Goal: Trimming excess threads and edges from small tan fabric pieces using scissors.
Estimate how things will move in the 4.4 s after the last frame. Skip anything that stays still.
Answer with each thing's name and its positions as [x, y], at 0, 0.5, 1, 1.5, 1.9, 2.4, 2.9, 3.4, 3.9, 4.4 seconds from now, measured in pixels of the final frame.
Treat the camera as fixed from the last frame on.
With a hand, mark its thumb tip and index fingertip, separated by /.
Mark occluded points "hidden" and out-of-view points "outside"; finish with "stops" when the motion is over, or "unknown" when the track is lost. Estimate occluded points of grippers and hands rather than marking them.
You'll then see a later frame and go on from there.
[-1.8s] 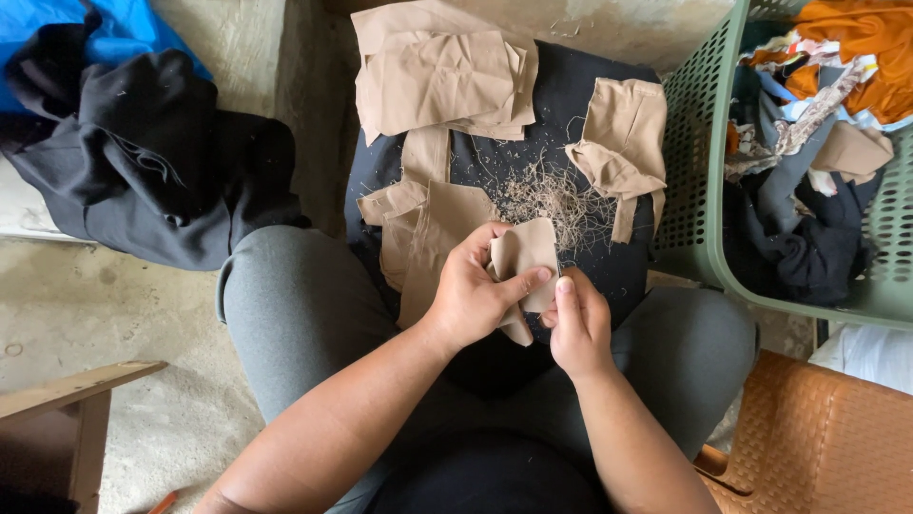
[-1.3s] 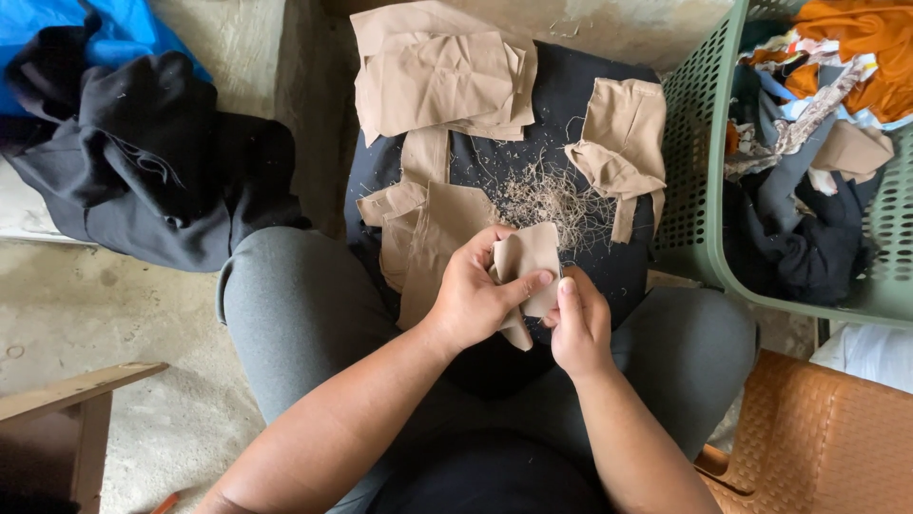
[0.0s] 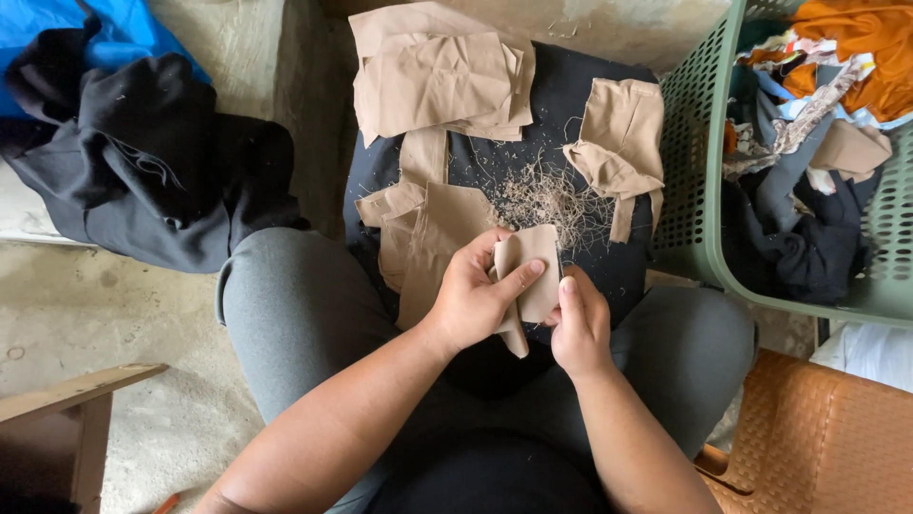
left hand: [536, 264]/[528, 252] [541, 273]/[533, 265] [544, 274]/[535, 266] [545, 278]/[536, 270] [545, 277]/[534, 270] [544, 280]/[534, 274] [546, 283]/[537, 275] [547, 279]/[540, 272] [534, 265]/[528, 264] [536, 265]/[529, 263]

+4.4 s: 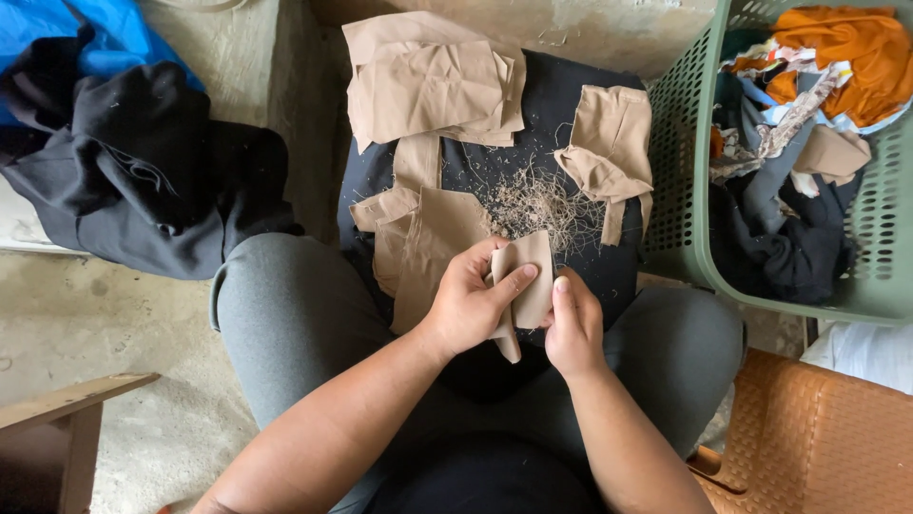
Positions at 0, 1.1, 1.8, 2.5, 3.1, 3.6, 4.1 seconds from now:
small tan fabric piece: [522, 283] [529, 293] [526, 278] [510, 255] [507, 254] [527, 281] [536, 291]
metal thread snips: hidden [601, 254] [595, 255] [603, 249] [599, 261] [601, 261] [630, 260]
left hand: [528, 266]/[522, 265] [529, 285]/[531, 275] [528, 276]/[527, 262] [507, 247]/[502, 241] [503, 244]/[497, 239] [528, 273]/[523, 262] [525, 288]/[525, 277]
right hand: [563, 277]/[544, 308] [578, 256]/[569, 252] [572, 263]/[560, 253] [581, 261]/[563, 269] [565, 269]/[559, 268] [569, 270]/[570, 273] [565, 274]/[605, 282]

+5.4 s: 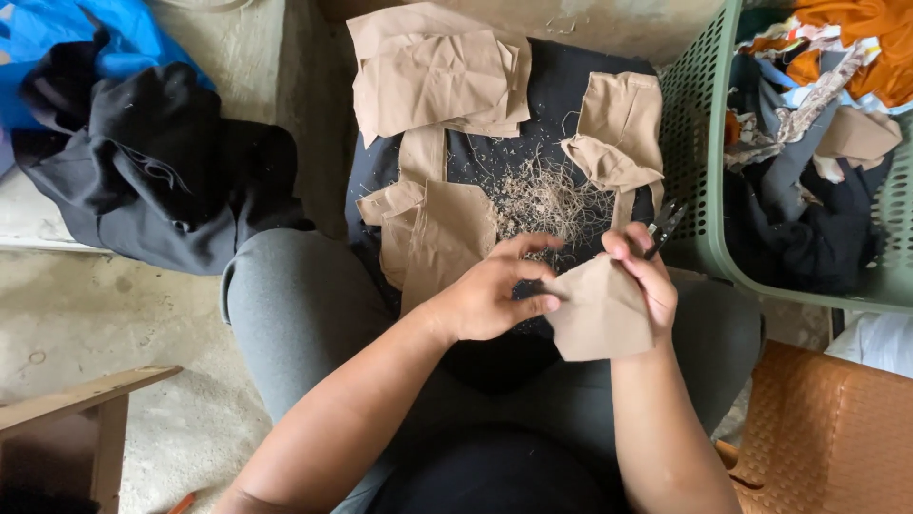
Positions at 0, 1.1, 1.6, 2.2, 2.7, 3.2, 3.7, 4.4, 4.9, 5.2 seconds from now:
small tan fabric piece: [599, 308] [571, 276] [568, 278] [563, 280] [557, 281] [558, 282] [562, 282] [549, 292] stops
metal thread snips: [662, 230] [643, 238] [639, 240] [632, 241] [626, 242] [629, 246] [633, 245] [605, 250] [595, 252] [595, 250]
left hand: [556, 302]/[565, 280] [530, 258]/[531, 250] [534, 250]/[534, 248] [539, 248]/[539, 239] [539, 255]/[538, 254] [517, 232]/[516, 227] [527, 251]/[529, 251] [507, 221]/[499, 236] [545, 271]/[543, 266] [528, 249]/[530, 253]
right hand: [623, 256]/[643, 245] [557, 266]/[599, 249] [554, 262]/[595, 251] [548, 270]/[591, 261] [546, 271]/[587, 266] [546, 269]/[589, 267] [551, 272]/[590, 264] [531, 287]/[575, 274] stops

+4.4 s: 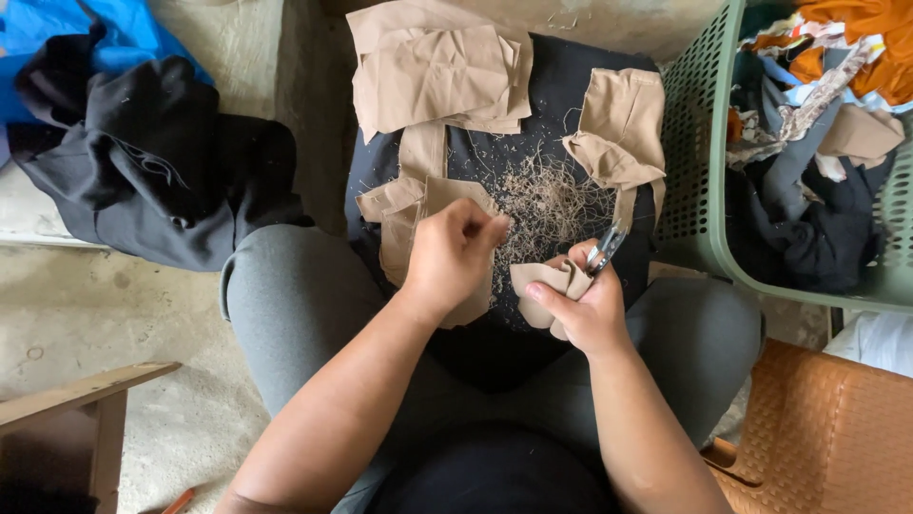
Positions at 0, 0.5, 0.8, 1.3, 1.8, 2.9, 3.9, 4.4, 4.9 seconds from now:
metal thread snips: [605, 250] [594, 251] [595, 249] [597, 245] [581, 240] [611, 254] [612, 250] [592, 255] [613, 252]
left hand: [506, 220]/[498, 235] [544, 270]/[542, 266] [528, 248]/[529, 252] [515, 237]/[521, 243] [490, 213]/[496, 223] [533, 266]/[535, 260] [517, 241]/[522, 244] [491, 216]/[497, 221] [534, 257]/[532, 242]
right hand: [530, 287]/[575, 274] [525, 291]/[568, 279] [528, 289]/[571, 277] [528, 284]/[569, 275] [522, 289]/[556, 273] [537, 268]/[571, 275] [540, 268]/[586, 268] [534, 270]/[582, 265] [545, 267]/[585, 268]

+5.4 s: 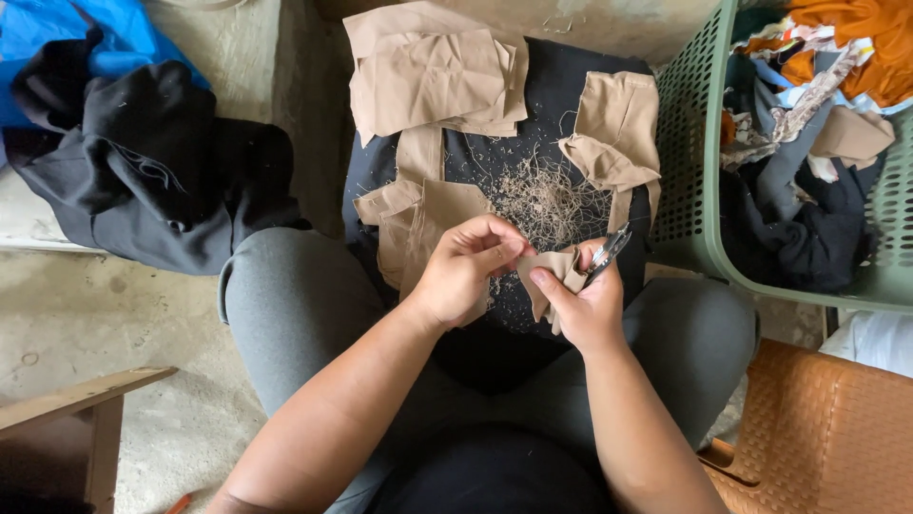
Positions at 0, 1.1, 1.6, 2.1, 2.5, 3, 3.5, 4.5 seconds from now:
small tan fabric piece: [549, 281] [551, 281] [540, 284] [578, 276] [557, 280] [557, 280] [531, 295] [545, 288]
metal thread snips: [608, 253] [605, 254] [591, 262] [650, 255] [622, 264] [624, 265] [611, 264] [642, 264]
left hand: [523, 244]/[525, 242] [487, 214]/[491, 217] [505, 236]/[509, 240] [525, 259]/[524, 211] [545, 272]/[536, 250] [533, 261]/[531, 252] [532, 271]/[533, 263] [490, 216]/[497, 219]
right hand: [544, 268]/[580, 271] [543, 269]/[580, 272] [532, 275]/[571, 282] [571, 261]/[606, 264] [540, 267]/[580, 276] [541, 266]/[588, 279] [540, 268]/[583, 279] [577, 254]/[615, 275]

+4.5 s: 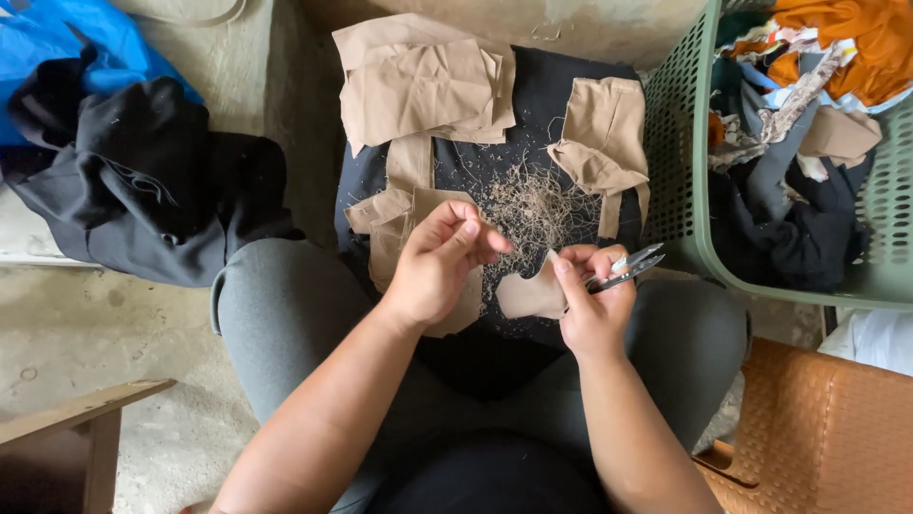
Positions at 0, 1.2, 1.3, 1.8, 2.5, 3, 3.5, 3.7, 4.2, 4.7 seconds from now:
small tan fabric piece: [534, 293] [540, 290] [541, 287] [521, 304] [520, 270] [524, 278] [529, 269] [514, 256] [502, 288] [494, 277]
metal thread snips: [628, 267] [631, 263] [635, 263] [606, 265] [615, 262] [604, 257] [627, 259] [620, 259] [609, 257] [618, 251]
left hand: [475, 223]/[483, 226] [527, 278]/[525, 276] [523, 278]/[522, 274] [528, 281]/[526, 268] [521, 260]/[508, 240] [509, 266]/[527, 263] [525, 254]/[514, 238] [521, 246]/[513, 259] [518, 242]/[512, 262] [495, 231]/[500, 243]
right hand: [564, 259]/[602, 278] [569, 258]/[605, 274] [575, 256]/[609, 274] [538, 267]/[580, 278] [549, 263]/[589, 276] [539, 265]/[579, 274] [558, 258]/[599, 271] [551, 256]/[590, 272] [548, 266]/[586, 275] [551, 266]/[590, 273]

